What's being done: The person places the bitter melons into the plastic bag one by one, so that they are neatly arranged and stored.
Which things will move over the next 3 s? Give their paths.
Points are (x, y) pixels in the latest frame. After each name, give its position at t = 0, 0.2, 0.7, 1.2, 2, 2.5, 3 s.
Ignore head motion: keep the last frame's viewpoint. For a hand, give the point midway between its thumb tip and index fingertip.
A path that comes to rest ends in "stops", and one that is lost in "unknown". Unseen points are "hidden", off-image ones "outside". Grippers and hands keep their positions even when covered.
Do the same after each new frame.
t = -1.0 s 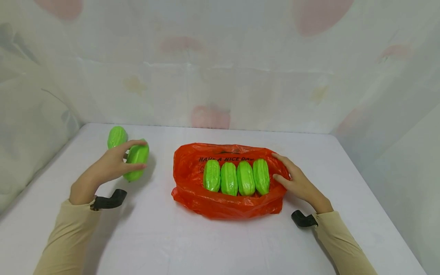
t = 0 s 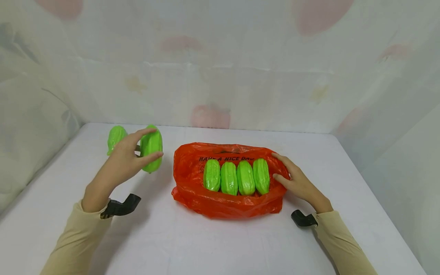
green bitter melon: (151, 150) (155, 150) (160, 149) (173, 152) (195, 156) (198, 163) hidden
left hand: (153, 142) (156, 143) (161, 145) (174, 149) (197, 157) (199, 163) unknown

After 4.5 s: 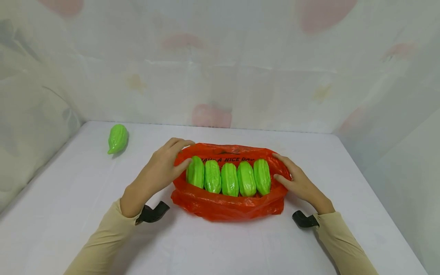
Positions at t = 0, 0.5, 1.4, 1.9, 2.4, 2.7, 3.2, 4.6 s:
left hand: (186, 153) (172, 144) (156, 141) (148, 141) (138, 139) (131, 137) (122, 135) (119, 139)

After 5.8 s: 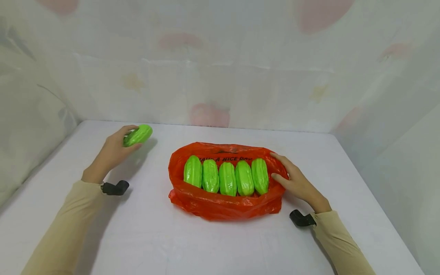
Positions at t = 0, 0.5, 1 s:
green bitter melon: (137, 136) (146, 135) (155, 135)
left hand: (133, 136) (142, 135) (151, 135)

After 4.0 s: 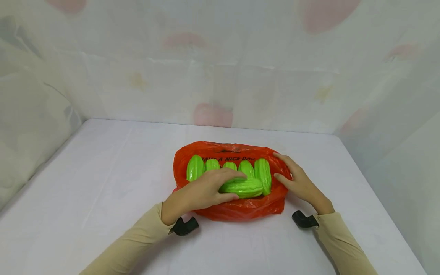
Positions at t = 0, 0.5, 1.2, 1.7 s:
green bitter melon: (241, 188) (241, 192) (241, 200) (240, 200)
left hand: (237, 189) (235, 196) (232, 205) (232, 203)

